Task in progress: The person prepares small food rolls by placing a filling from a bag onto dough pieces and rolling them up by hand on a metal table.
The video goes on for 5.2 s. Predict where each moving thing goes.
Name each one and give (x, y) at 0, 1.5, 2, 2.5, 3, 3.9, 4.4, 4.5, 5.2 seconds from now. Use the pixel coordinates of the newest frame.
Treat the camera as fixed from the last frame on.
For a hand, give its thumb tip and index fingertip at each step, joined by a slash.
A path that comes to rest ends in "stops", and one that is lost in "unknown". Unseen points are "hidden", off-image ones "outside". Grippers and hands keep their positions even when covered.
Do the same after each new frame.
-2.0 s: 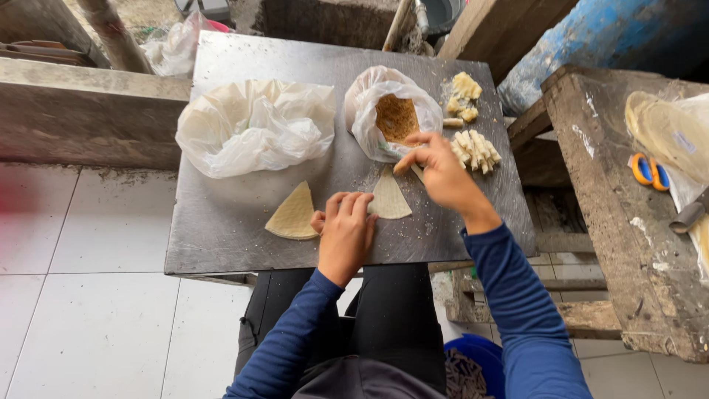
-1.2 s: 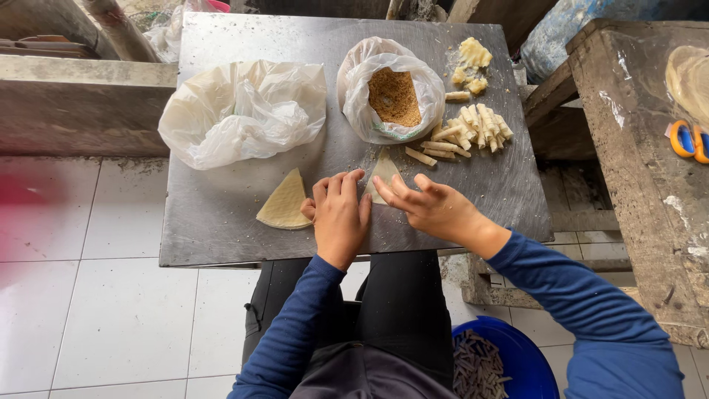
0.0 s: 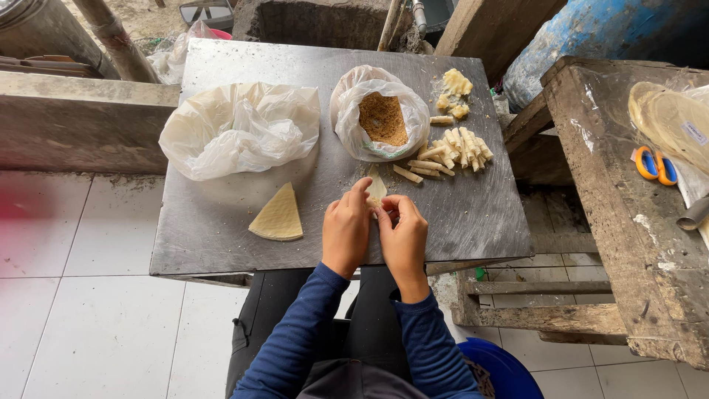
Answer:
triangular dough wrapper: (376, 193) (368, 193) (372, 185) (375, 190) (377, 193) (380, 200) (374, 208) (371, 207) (365, 198)
left hand: (370, 208)/(367, 180) (364, 202)/(366, 182) (365, 201)/(372, 188) (367, 200)/(372, 182) (366, 196)/(371, 179) (370, 208)/(374, 192) (366, 215)/(369, 200) (366, 214)/(367, 200) (302, 207)/(287, 185)
right hand: (379, 207)/(385, 199) (374, 204)/(377, 196) (377, 204)/(379, 198) (377, 205)/(378, 199) (374, 204)/(377, 197) (378, 211)/(382, 205) (376, 217)/(377, 212) (376, 217)/(378, 213) (360, 154)/(375, 153)

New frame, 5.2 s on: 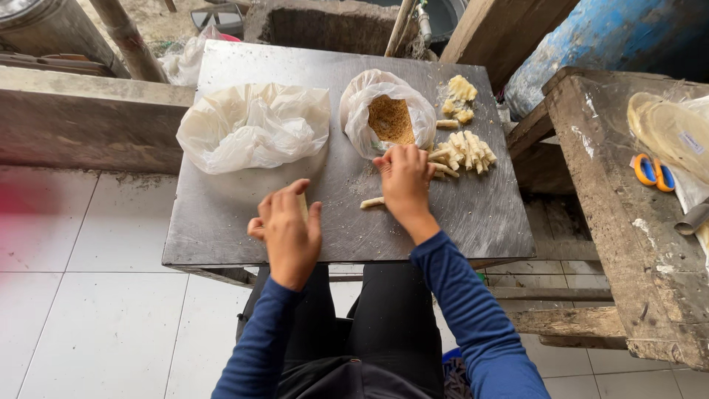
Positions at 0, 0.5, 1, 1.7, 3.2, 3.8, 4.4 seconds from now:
triangular dough wrapper: hidden (296, 217) (296, 217) (295, 215) (384, 208) stops
left hand: (317, 207)/(303, 186) (283, 221)/(268, 205) (276, 233)/(266, 206) (279, 224)/(260, 202) (382, 236)/(377, 207) stops
right hand: (372, 161)/(386, 161) (384, 203)/(389, 198) (416, 170)/(420, 161) (303, 200)/(304, 198) (459, 101)/(461, 102) (481, 118)/(457, 99) (471, 105)/(460, 99)

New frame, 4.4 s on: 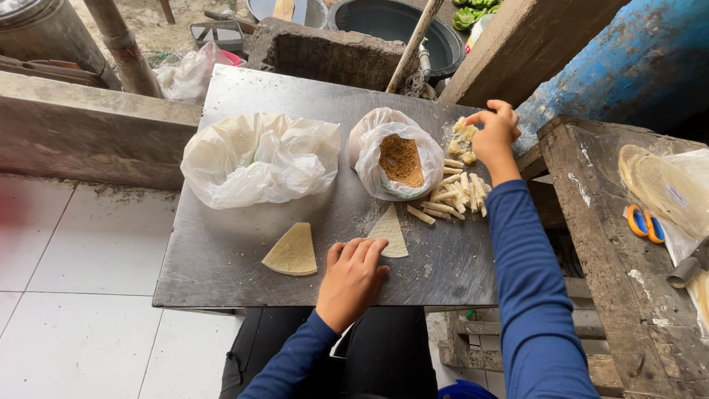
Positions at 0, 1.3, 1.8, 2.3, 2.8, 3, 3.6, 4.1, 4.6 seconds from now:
left hand: (386, 270)/(384, 240) (385, 269)/(396, 245) (385, 267)/(394, 246) (379, 269)/(392, 247) (379, 268)/(392, 248) (381, 270)/(391, 248) (369, 252)/(366, 228) (372, 246)/(366, 224) (373, 246)/(367, 224)
right hand: (478, 134)/(467, 128) (421, 228)/(394, 217) (418, 230)/(392, 216) (415, 225)/(393, 213) (406, 175)/(393, 171) (407, 175)/(390, 167) (424, 186)/(400, 170) (410, 250)/(384, 236) (421, 261)/(395, 237)

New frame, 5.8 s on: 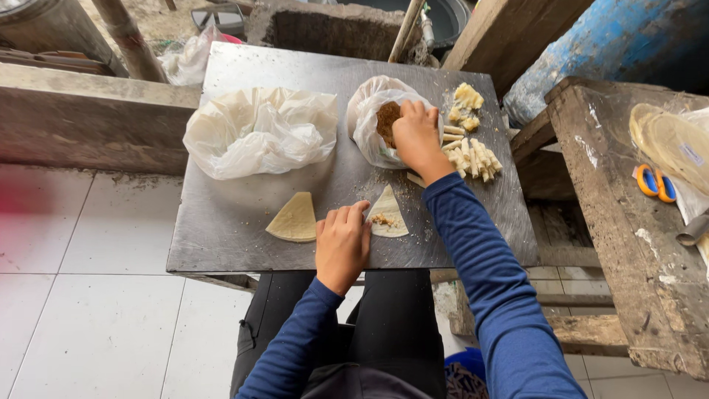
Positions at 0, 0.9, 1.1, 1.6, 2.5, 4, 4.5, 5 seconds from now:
triangular dough wrapper: (387, 216) (387, 216) (387, 216) (387, 216) (387, 211) (387, 199) (388, 208) (386, 210)
left hand: (368, 224)/(366, 204) (367, 220)/(364, 202) (366, 221)/(365, 204) (373, 228)/(369, 202) (380, 228)/(381, 205) (383, 215)/(386, 201) (380, 220)/(384, 208) (378, 218)/(383, 198)
right hand: (403, 135)/(400, 133) (417, 229)/(398, 217) (422, 232)/(408, 220) (406, 226)/(412, 223) (396, 222)/(402, 217) (392, 215)/(393, 210) (391, 227)/(391, 218) (386, 222)/(391, 216)

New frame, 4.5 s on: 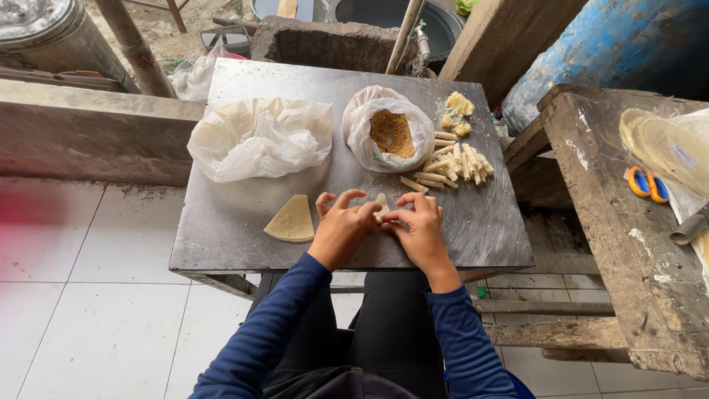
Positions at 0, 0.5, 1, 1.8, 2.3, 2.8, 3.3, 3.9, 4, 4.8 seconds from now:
triangular dough wrapper: hidden (292, 222) (292, 222) (292, 222) (300, 209) (383, 200) (376, 222) stops
left hand: (374, 220)/(377, 208) (371, 218)/(375, 198) (371, 203)/(360, 177) (300, 243)/(280, 217) (292, 219)/(294, 201) (369, 208)/(384, 193) (364, 237)/(381, 222) (362, 242)/(379, 222) (364, 242)/(380, 222) (368, 242)/(380, 224)
right hand: (385, 227)/(385, 219) (380, 223)/(384, 217) (374, 203)/(386, 194) (460, 159)/(464, 162) (319, 231)/(316, 199) (408, 209)/(398, 205) (455, 102)/(447, 102) (462, 138)/(448, 122) (439, 182)/(413, 174) (394, 207)/(374, 199)

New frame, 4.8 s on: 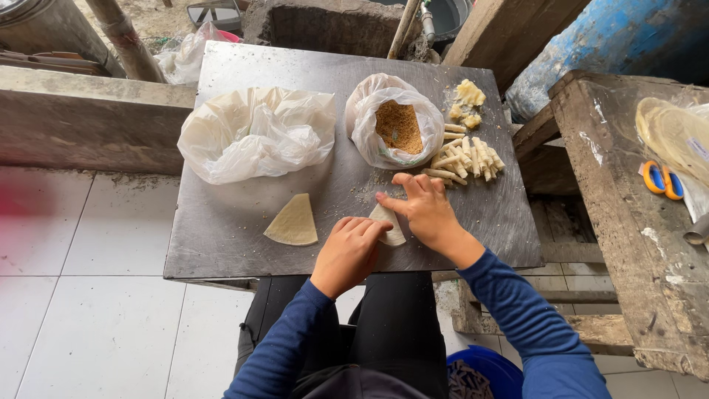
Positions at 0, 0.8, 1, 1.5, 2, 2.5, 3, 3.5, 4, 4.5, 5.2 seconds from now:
left hand: (374, 245)/(388, 226) (370, 245)/(387, 229) (370, 246)/(387, 230) (357, 228)/(362, 208) (367, 233)/(368, 208) (366, 232)/(369, 206) (365, 228)/(361, 210) (357, 229)/(358, 210) (359, 230)/(360, 211) (363, 231)/(361, 212) (361, 230)/(352, 210)
right hand: (401, 206)/(380, 197) (401, 150)/(386, 147) (409, 146)/(385, 136) (424, 148)/(395, 134) (410, 236)/(378, 225) (420, 234)/(381, 218) (432, 182)/(422, 166) (395, 125)/(391, 122) (395, 172)/(402, 169) (408, 223)/(384, 222) (401, 236)/(411, 230)

